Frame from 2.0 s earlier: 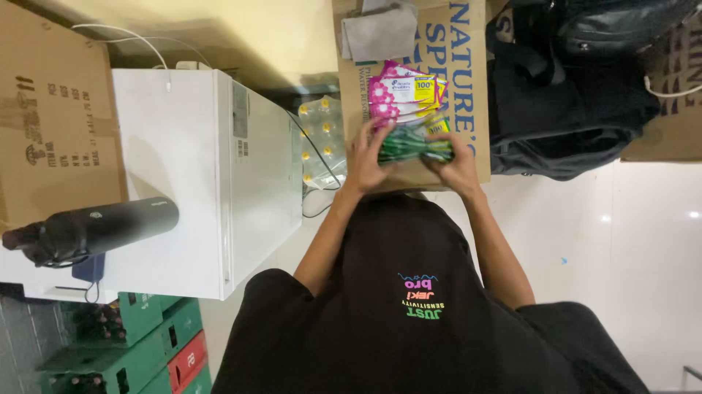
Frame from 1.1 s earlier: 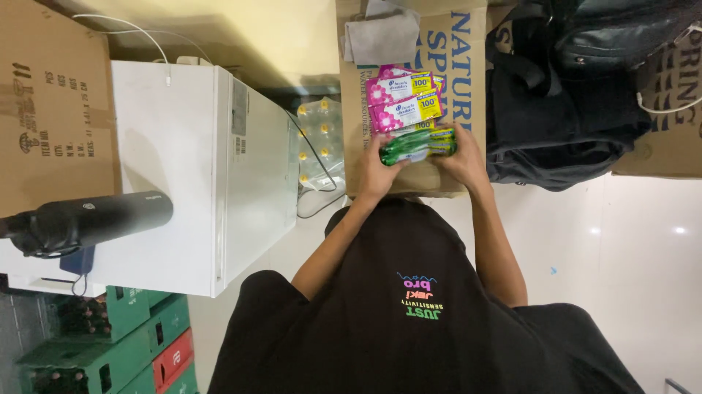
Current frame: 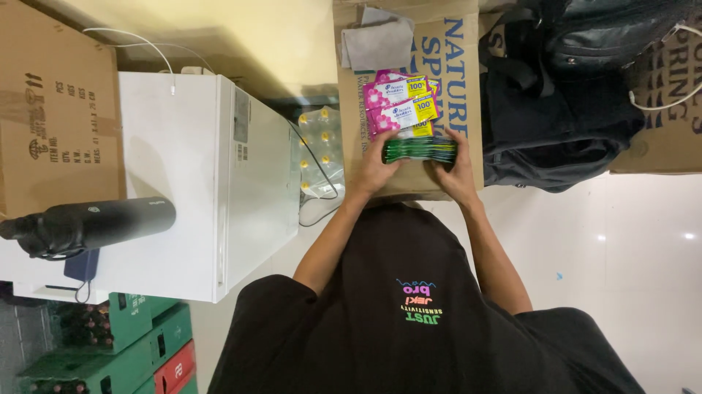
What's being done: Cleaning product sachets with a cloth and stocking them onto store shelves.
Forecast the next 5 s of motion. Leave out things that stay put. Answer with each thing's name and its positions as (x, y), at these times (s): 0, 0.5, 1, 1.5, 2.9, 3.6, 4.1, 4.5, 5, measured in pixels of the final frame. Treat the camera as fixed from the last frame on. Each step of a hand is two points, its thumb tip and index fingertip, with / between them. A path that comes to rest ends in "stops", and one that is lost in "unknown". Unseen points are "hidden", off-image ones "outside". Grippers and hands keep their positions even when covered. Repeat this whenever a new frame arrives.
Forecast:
stack of green shampoo sachets: (420, 150) (420, 141) (425, 139) (432, 149) outside outside outside outside outside
left hand: (411, 165)/(399, 130) (414, 159)/(407, 123) (414, 161)/(407, 117) (416, 178)/(421, 124) outside outside outside outside outside
right hand: (433, 164)/(446, 127) (442, 159)/(444, 122) (438, 157)/(448, 117) (443, 171)/(454, 132) outside outside outside outside outside

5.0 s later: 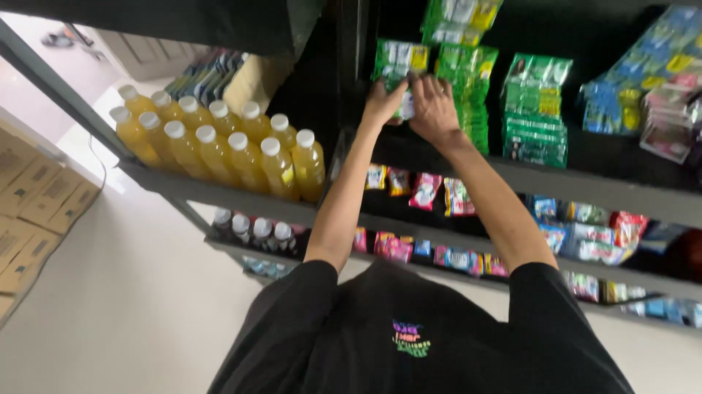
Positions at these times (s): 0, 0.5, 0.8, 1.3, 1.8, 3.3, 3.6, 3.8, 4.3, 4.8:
stack of green shampoo sachets: (404, 93) (397, 69) (401, 75) (408, 60) (407, 80) (402, 102) (404, 107) (408, 105) stops
left hand: (406, 83)/(396, 83) (393, 107)/(380, 95) (398, 109)/(386, 97) (398, 71)/(388, 61) (395, 92)/(400, 85) (384, 75)/(379, 84) (384, 74)/(385, 85) (388, 73)/(384, 81) (386, 76)/(378, 86) (391, 89)/(384, 96)
right hand: (418, 105)/(413, 72) (400, 68)/(398, 49) (403, 84)/(398, 60) (412, 82)/(413, 53) (422, 99)/(415, 75) (419, 96)/(414, 87) (423, 84)/(434, 78) (422, 78)/(426, 75) (418, 90)/(422, 83) (422, 89)/(437, 87)

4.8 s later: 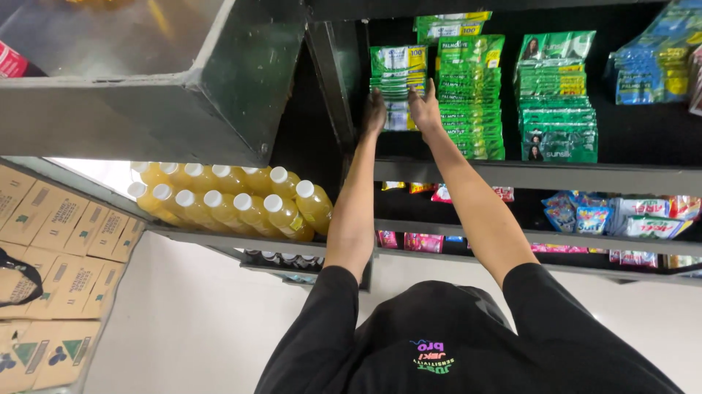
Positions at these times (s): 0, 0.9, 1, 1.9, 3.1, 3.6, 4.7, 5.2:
left hand: (378, 90)/(374, 96) (386, 269)/(403, 249) (388, 286)/(404, 265) outside outside outside outside outside
right hand: (412, 87)/(432, 80) (479, 280)/(479, 257) (494, 307)/(493, 282) outside outside outside outside outside

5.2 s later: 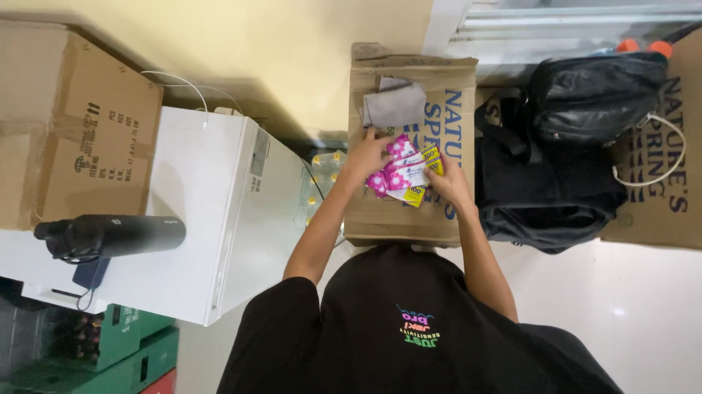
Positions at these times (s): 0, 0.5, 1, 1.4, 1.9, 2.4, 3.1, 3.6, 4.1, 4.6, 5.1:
stack of pink shampoo sachets: (404, 172) (403, 173) (408, 179) (412, 177) (407, 189) (414, 186) (422, 182) (416, 177) (421, 168) (480, 213) outside
left hand: (394, 157)/(394, 141) (387, 196)/(378, 159) (393, 206)/(377, 172) (391, 198)/(380, 164) (400, 194)/(383, 153) (411, 208)/(388, 172) (403, 188)/(408, 172) (408, 187)/(390, 157) (405, 175)/(406, 152) (462, 217)/(477, 186) outside
right hand: (421, 173)/(429, 160) (413, 177)/(433, 161) (417, 188)/(428, 171) (427, 186)/(432, 166) (429, 190)/(420, 176) (429, 187)/(433, 168) (427, 188)/(441, 167) (428, 187)/(435, 170) (436, 182)/(441, 161) (483, 232)/(508, 222) outside

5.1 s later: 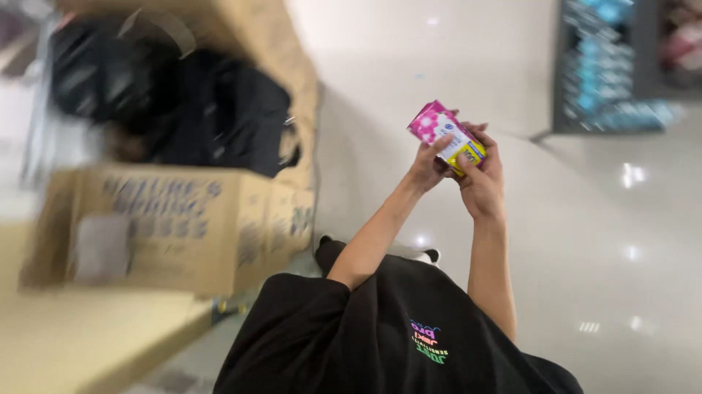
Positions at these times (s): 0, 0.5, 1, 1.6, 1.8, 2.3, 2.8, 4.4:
stack of pink shampoo sachets: (446, 139) outside outside outside outside outside outside outside
left hand: (451, 134)/(454, 120) outside outside outside outside outside outside outside
right hand: (460, 158)/(479, 137) (699, 266)/outside outside outside outside outside outside outside

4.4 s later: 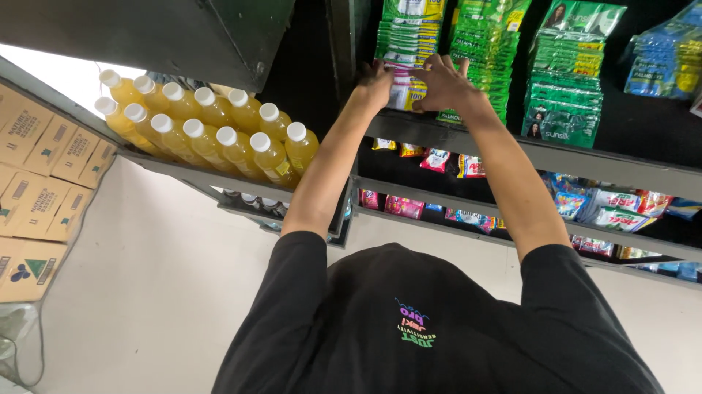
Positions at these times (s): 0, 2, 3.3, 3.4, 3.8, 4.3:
stack of pink shampoo sachets: (405, 89) (394, 79) stops
left hand: (386, 83)/(391, 72) (374, 23)/(374, 26) (413, 32)/(432, 18) (430, 62)/(451, 45) (511, 195)/(535, 185) outside/(631, 392)
right hand: (417, 106)/(412, 71) (422, 29)/(423, 21) (507, 55)/(515, 33) (535, 95)/(547, 71) (641, 285)/(656, 263) outside

